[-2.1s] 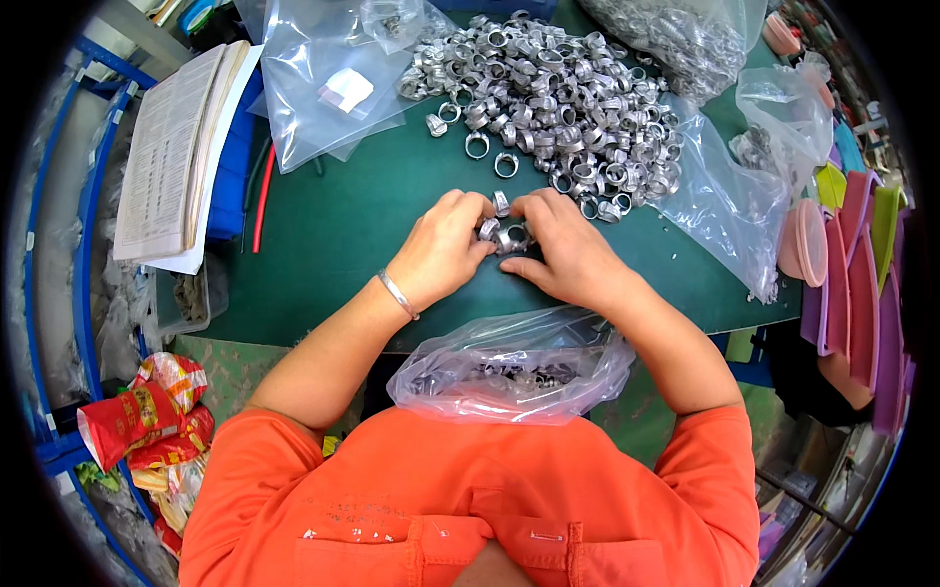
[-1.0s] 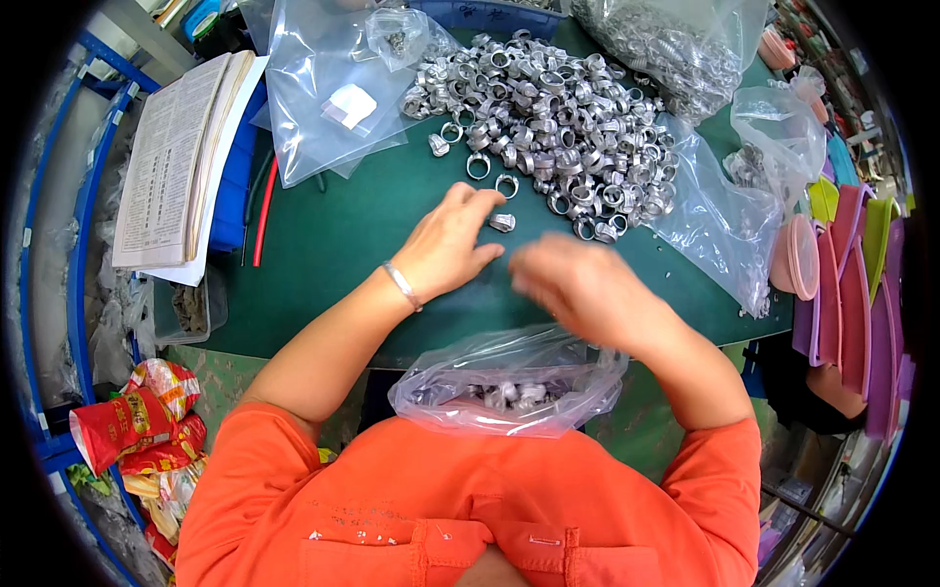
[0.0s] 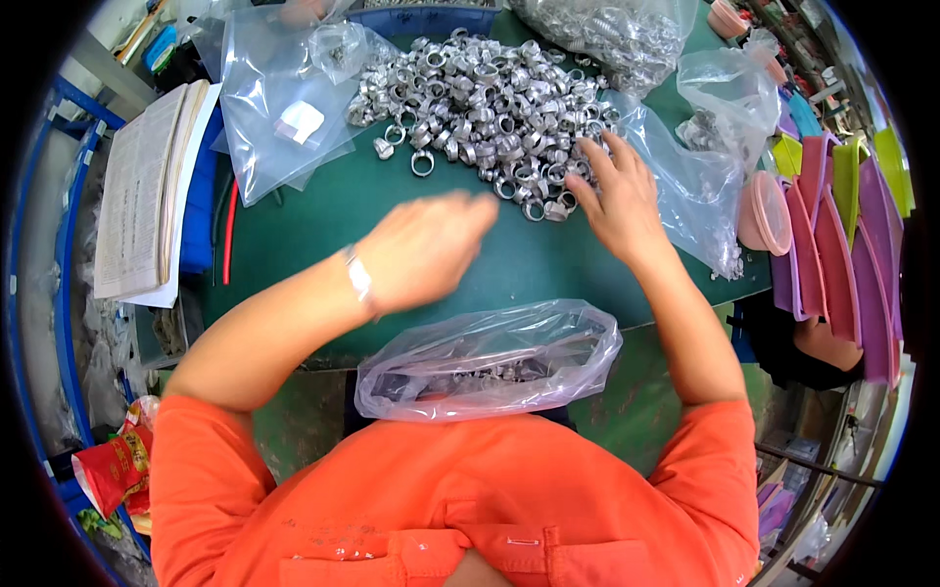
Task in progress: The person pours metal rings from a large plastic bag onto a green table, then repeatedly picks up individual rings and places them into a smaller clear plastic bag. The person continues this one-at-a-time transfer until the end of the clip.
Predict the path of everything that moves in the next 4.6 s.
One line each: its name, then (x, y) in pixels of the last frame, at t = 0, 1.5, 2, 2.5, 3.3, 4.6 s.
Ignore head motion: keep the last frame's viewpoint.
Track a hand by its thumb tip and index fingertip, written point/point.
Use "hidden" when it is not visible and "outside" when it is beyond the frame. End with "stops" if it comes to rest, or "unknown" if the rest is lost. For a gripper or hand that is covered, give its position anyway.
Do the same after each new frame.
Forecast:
small clear plastic bag: (491, 364) (491, 364) (491, 364) (473, 380) (475, 350) (464, 350)
handful of metal rings: hidden (490, 260) (496, 276) (462, 356) hidden hidden
left hand: (463, 262)/(475, 232) (463, 257)/(468, 251) (479, 280)/(480, 261) (437, 324)/(430, 314) (446, 305)/(441, 302) (449, 303)/(442, 303)
right hand: (567, 188)/(577, 152) (527, 316)/(521, 286) (489, 297)/(501, 253) (472, 383)/(461, 344) (497, 249)/(495, 225) (486, 243)/(478, 216)

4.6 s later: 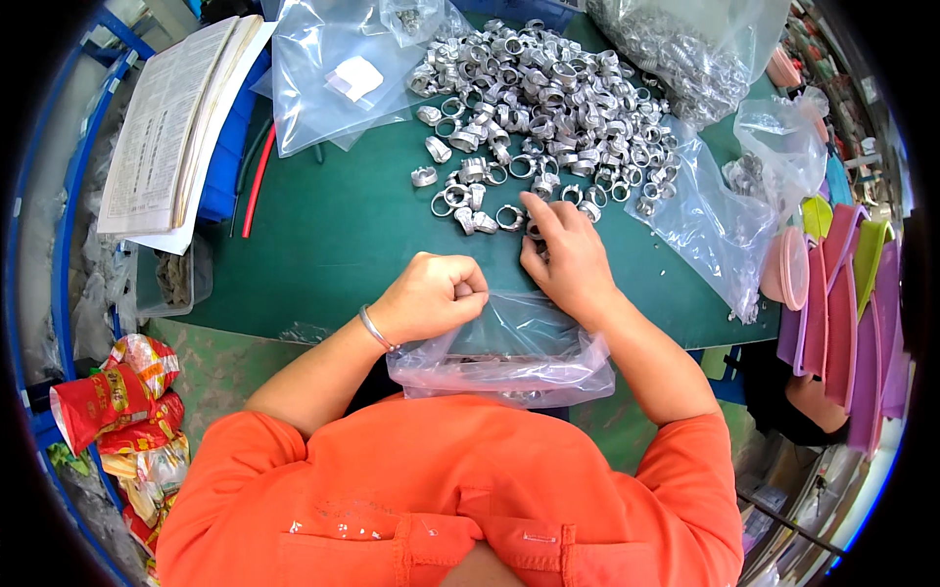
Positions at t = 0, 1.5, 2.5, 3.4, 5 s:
handful of metal rings: (485, 220) (490, 222) (493, 369) hidden hidden
handful of metal rings: hidden hidden (589, 205) (589, 205) (568, 283)
right hand: (530, 242)/(529, 212) (494, 243)/(504, 222) (485, 379)/(488, 359) (507, 399)/(501, 385) (549, 305)/(552, 273)

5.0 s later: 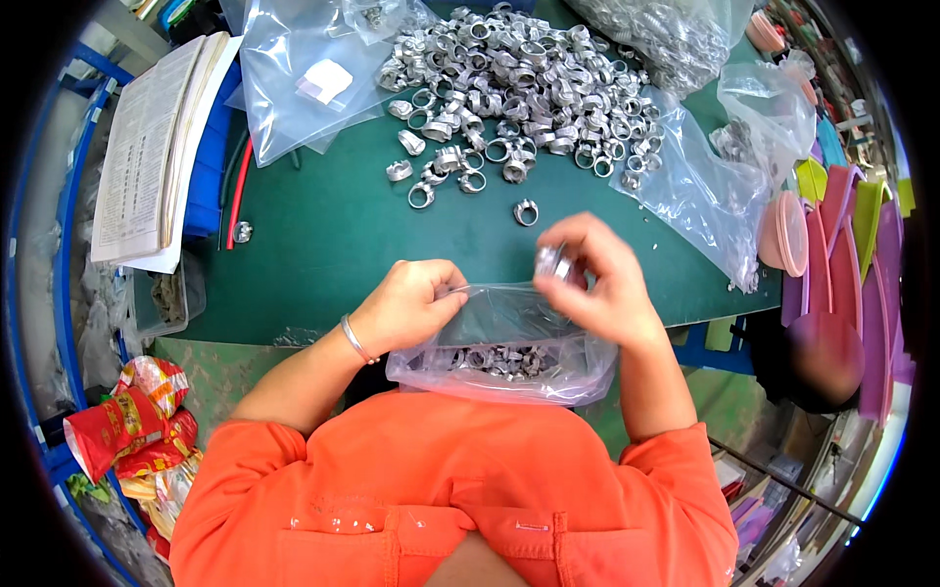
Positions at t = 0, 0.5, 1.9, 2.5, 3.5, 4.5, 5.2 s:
silver metal ring: (526, 213) (545, 212) hidden hidden hidden hidden hidden
handful of metal rings: hidden (452, 174) (452, 174) (452, 174) (436, 190) (469, 269) hidden
right hand: (538, 289)/(539, 256) (532, 217)/(541, 201) (513, 178)/(512, 150) (489, 184)/(476, 153) (445, 225)/(430, 196) (487, 277)/(455, 259) (407, 144)/(397, 99)

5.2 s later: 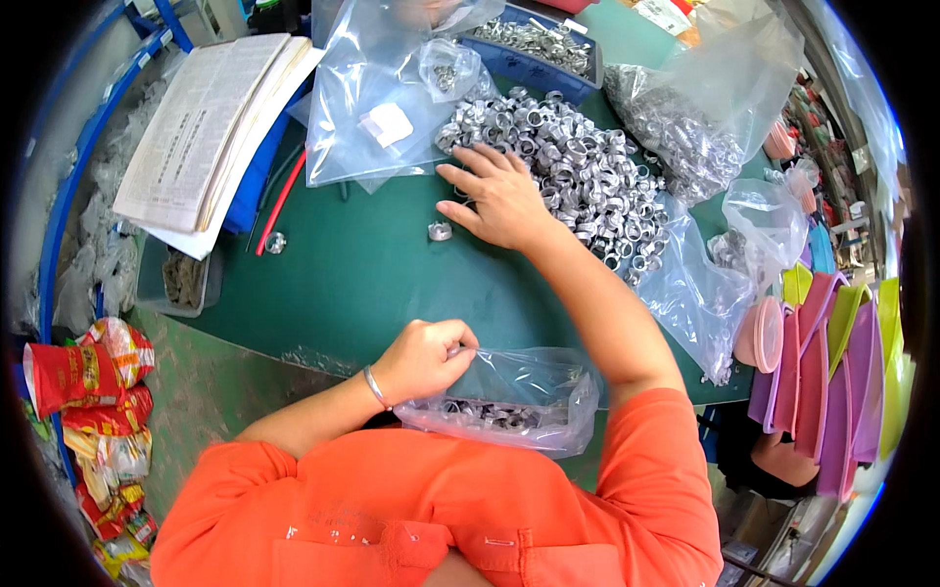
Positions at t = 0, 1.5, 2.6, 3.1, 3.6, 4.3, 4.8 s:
handful of metal rings: hidden (558, 307) (582, 279) hidden hidden hidden hidden
handful of metal rings: hidden (511, 303) (511, 303) (508, 306) (497, 289) hidden hidden
silver metal ring: hidden (433, 245) (433, 245) (433, 245) (433, 245) (433, 245) (487, 375)
right hand: (445, 205)/(445, 161) (558, 314)/(562, 295) (578, 285)/(580, 265) (515, 338)/(518, 308) (494, 300)/(489, 265) (455, 229)/(462, 194) (480, 396)/(488, 353)

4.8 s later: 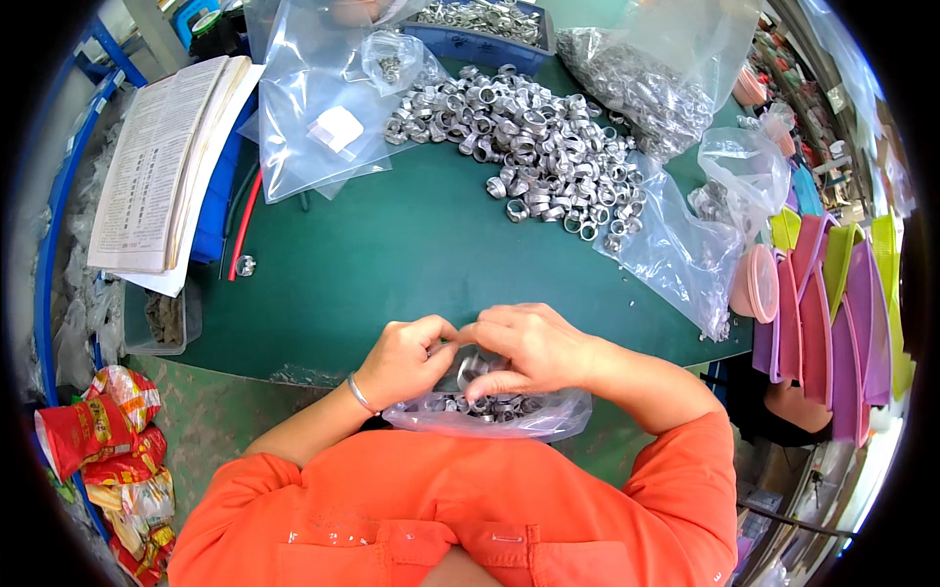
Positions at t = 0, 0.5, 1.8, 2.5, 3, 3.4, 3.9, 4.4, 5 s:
handful of metal rings: hidden hidden (572, 270) (501, 387) hidden hidden hidden hidden hidden
handful of metal rings: hidden hidden (497, 303) (497, 303) (490, 306) (534, 308) hidden hidden hidden
handful of metal rings: hidden hidden (499, 266) (499, 266) (499, 266) (499, 266) (504, 257) (470, 260) hidden
right hand: (470, 389)/(472, 344) (484, 178)/(498, 136) (563, 285)/(561, 263) (526, 339)/(512, 304) (494, 325)/(485, 308) (516, 318)/(525, 300) (494, 269)/(508, 241) (465, 281)/(473, 267) (473, 323)/(472, 310)

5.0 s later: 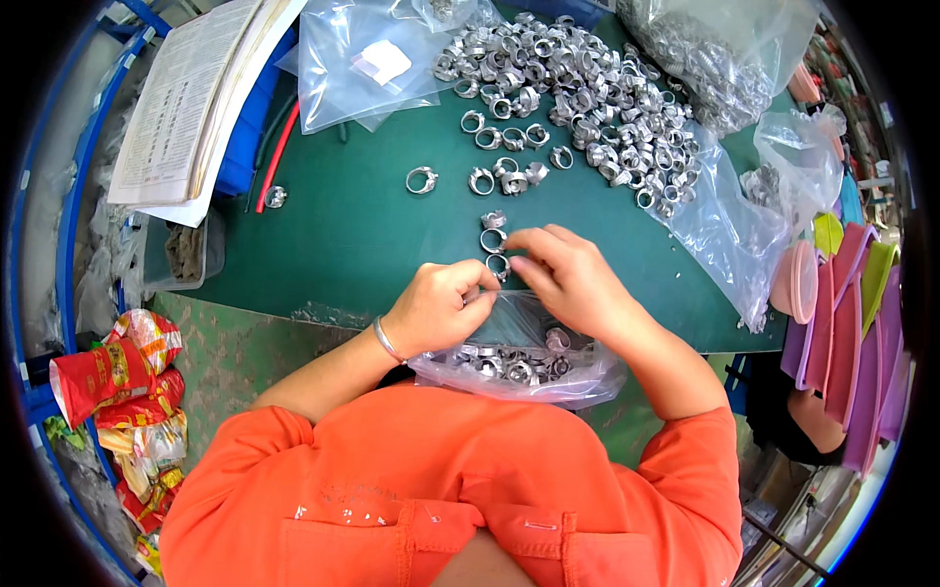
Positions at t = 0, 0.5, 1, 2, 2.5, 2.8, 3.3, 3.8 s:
handful of metal rings: (502, 178) (502, 178) (498, 199) (525, 332) hidden hidden hidden hidden
right hand: (516, 273)/(515, 259) (534, 210)/(514, 170) (501, 195)/(477, 180) (509, 350)/(494, 320) (492, 162)/(504, 126) (512, 148)/(522, 139) (641, 153)/(668, 135) (530, 178)/(543, 154)

